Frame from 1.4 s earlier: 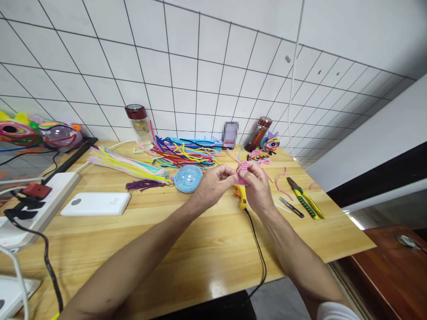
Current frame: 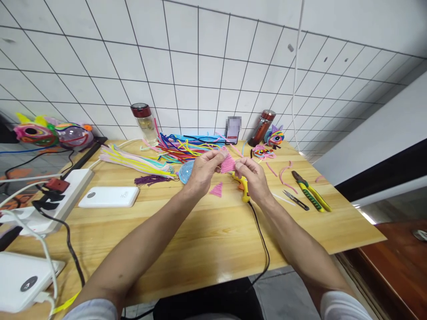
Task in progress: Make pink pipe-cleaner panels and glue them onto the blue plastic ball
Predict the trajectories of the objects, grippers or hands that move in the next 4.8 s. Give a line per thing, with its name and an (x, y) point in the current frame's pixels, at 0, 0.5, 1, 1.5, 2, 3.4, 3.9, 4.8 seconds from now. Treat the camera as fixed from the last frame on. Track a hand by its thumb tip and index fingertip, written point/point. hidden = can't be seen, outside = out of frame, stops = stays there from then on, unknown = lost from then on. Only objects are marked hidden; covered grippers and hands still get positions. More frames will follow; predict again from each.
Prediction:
pink triangular pipe-cleaner panel: (228, 163) (234, 158) (243, 155) (239, 157) (247, 152) (239, 158) (237, 158) (246, 152)
pink triangular pipe-cleaner panel: (217, 190) (217, 190) (217, 190) (221, 186) (232, 168) (231, 159) (230, 160) (227, 152)
left hand: (233, 153)/(226, 161) (235, 156)/(230, 162) (229, 150)/(225, 158) (220, 189)/(214, 188) (233, 174)/(225, 176) (235, 166)/(228, 163) (240, 167)/(228, 163) (235, 158)/(226, 160)
right hand: (235, 162)/(236, 169) (239, 159)/(241, 168) (244, 159)/(248, 165) (241, 159)/(247, 165) (247, 155)/(251, 162) (242, 157)/(246, 165) (239, 158)/(241, 162) (243, 157)/(241, 161)

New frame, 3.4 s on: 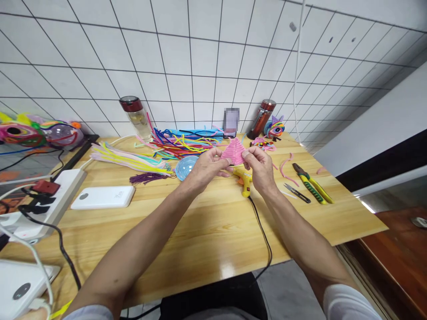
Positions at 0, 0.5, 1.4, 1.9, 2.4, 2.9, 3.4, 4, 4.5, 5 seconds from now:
pink triangular pipe-cleaner panel: (238, 152) (235, 152) (245, 145) (245, 145) (248, 144) (249, 144) (249, 145) (250, 144) (256, 141) (249, 149)
pink triangular pipe-cleaner panel: (229, 154) (227, 155) (224, 147) (222, 144) (224, 149) (221, 148) (222, 149) (223, 148) (227, 156) (224, 170)
left hand: (233, 161)/(226, 158) (239, 162)/(226, 158) (233, 153)/(224, 155) (227, 150)/(220, 151) (232, 152)/(226, 155) (230, 151)/(223, 153) (231, 152)/(224, 155) (229, 151)/(223, 154) (234, 160)/(227, 163) unknown
right hand: (241, 151)/(245, 160) (237, 152)/(240, 157) (242, 151)/(240, 156) (242, 149)/(242, 155) (244, 147)/(245, 153) (245, 148)/(244, 151) (244, 149)/(245, 153) (244, 149)/(245, 153) (251, 146)/(253, 151) (247, 154)/(249, 156)

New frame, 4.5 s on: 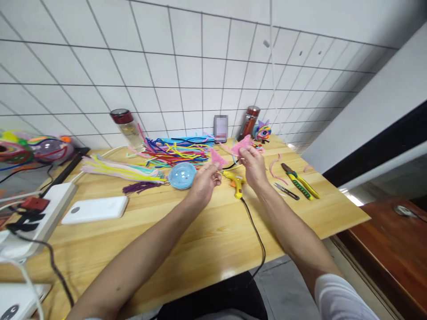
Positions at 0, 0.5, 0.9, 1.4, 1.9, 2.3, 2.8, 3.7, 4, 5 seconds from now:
pink triangular pipe-cleaner panel: (243, 145) (239, 152) (246, 160) (247, 165) (248, 170) stops
pink triangular pipe-cleaner panel: (218, 160) (217, 174) (216, 182) (216, 183) stops
long pink pipe cleaner: hidden hidden (226, 149) (226, 149) (222, 143) (219, 139) (262, 98) (252, 138) (267, 123) (252, 129)
crumpled pink pipe-cleaner bundle: (254, 147) (254, 147) (254, 147) (254, 147) (254, 147) (254, 147) (254, 147) (257, 143) (258, 140) (223, 158)
right hand: (240, 150)/(242, 154) (238, 157)/(239, 159) (249, 163)/(247, 163) (247, 162)/(246, 162) (227, 150)/(225, 150) (222, 144)/(222, 138) (256, 119)/(254, 120) (252, 146)/(261, 147) (266, 138)/(268, 143) (230, 153)/(236, 157)

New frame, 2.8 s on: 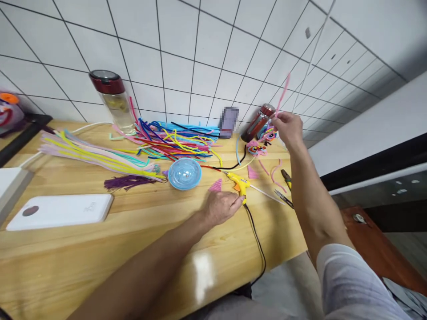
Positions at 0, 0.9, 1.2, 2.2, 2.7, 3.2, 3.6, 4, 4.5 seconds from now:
long pink pipe cleaner: (282, 98) (255, 137) (277, 126) (279, 137) (266, 136) (260, 127) (259, 125) (228, 123) (205, 139)
crumpled pink pipe-cleaner bundle: (259, 147) (261, 144) (266, 142) (242, 165) (240, 171) (241, 162) (253, 149) hidden hidden
left hand: (242, 197)/(233, 207) (240, 196)/(233, 206) (239, 193)/(231, 205) (234, 161)/(226, 162) (241, 165)/(232, 159) (236, 164)/(230, 156) (242, 180)/(243, 180) (235, 169)/(231, 166) (215, 150)/(216, 153)
right hand: (271, 120)/(266, 120) (254, 147)/(262, 148) (273, 142)/(273, 147) (254, 163)/(254, 165) (246, 164)/(253, 168) (242, 153)/(247, 156) (253, 138)/(262, 138) (223, 131)/(229, 138) (188, 127)/(199, 137)

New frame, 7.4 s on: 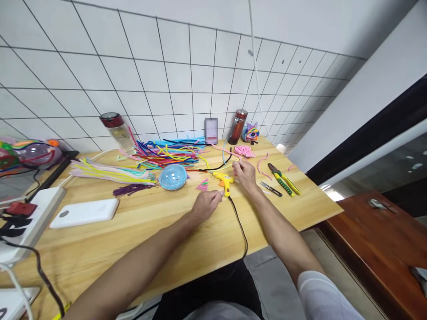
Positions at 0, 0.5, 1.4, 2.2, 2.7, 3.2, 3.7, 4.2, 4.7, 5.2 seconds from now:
long pink pipe cleaner: (225, 152) (225, 152) (222, 154) (214, 151) hidden hidden hidden (209, 151) (222, 153) (229, 151)
light blue pipe-cleaner bundle: (183, 142) (183, 142) (183, 142) (183, 142) (183, 142) (174, 136) (169, 117) (180, 140) stops
left hand: (222, 192)/(219, 203) (226, 193)/(218, 205) (231, 197)/(226, 204) (230, 195)/(225, 204) (233, 197)/(229, 203) (232, 199)/(232, 203) (233, 198)/(230, 203) (231, 196)/(228, 201) (223, 189)/(217, 201) (227, 200)/(220, 209)
right hand: (234, 160)/(235, 169) (233, 162)/(233, 169) (230, 165)/(231, 170) (219, 153)/(219, 157) (190, 138)/(190, 138) (187, 133)/(190, 133) (187, 130)/(188, 125) (201, 134)/(202, 134) (243, 154)/(244, 165) (264, 153)/(259, 169)

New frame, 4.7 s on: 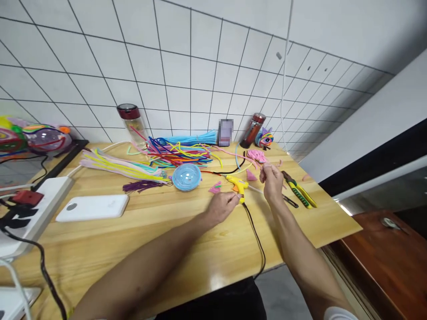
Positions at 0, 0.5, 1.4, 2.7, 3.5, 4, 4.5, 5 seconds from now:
left hand: (239, 196)/(231, 208) (241, 207)/(233, 217) (244, 213)/(236, 216) (244, 214)/(235, 216) (238, 201)/(232, 208) (240, 206)/(233, 212) (191, 147)/(187, 157) unknown
right hand: (265, 161)/(263, 172) (288, 162)/(278, 177) (266, 166)/(263, 178) (254, 168)/(250, 179) (258, 166)/(254, 175) (263, 166)/(259, 173) (261, 167)/(257, 172) (257, 168)/(254, 174)

